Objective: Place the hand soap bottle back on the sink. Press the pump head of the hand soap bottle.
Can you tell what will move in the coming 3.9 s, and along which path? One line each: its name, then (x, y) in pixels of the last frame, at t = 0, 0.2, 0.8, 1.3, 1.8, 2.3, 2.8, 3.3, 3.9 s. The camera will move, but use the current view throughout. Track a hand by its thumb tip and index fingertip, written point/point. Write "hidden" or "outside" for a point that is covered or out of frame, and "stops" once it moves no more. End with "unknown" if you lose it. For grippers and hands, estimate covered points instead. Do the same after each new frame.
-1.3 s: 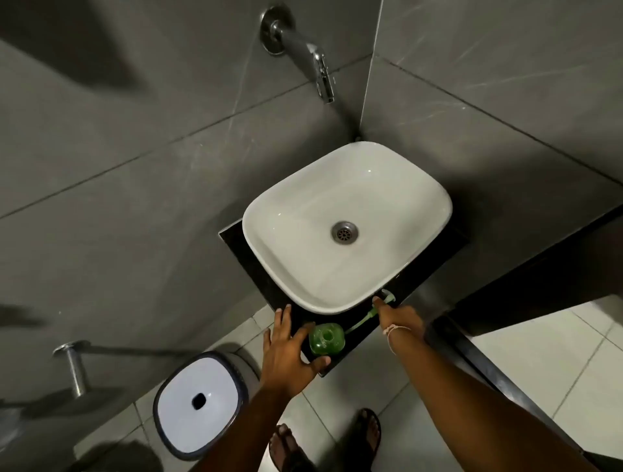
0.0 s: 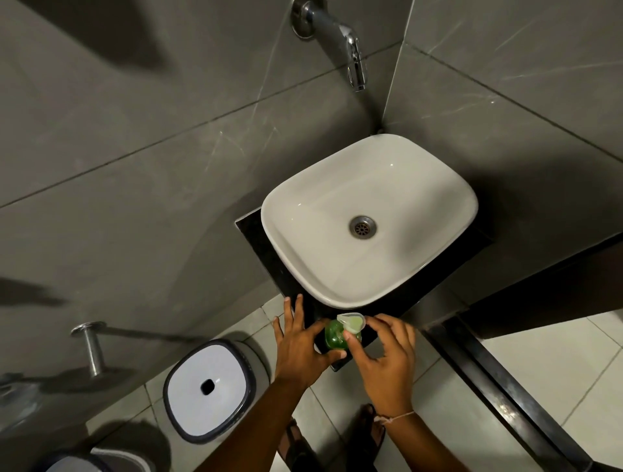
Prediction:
right hand: (348, 333)/(361, 318) (342, 338)/(354, 323) (334, 343)/(349, 320) (330, 338)/(349, 321) (335, 343)/(347, 327) (338, 339)/(346, 322) stops

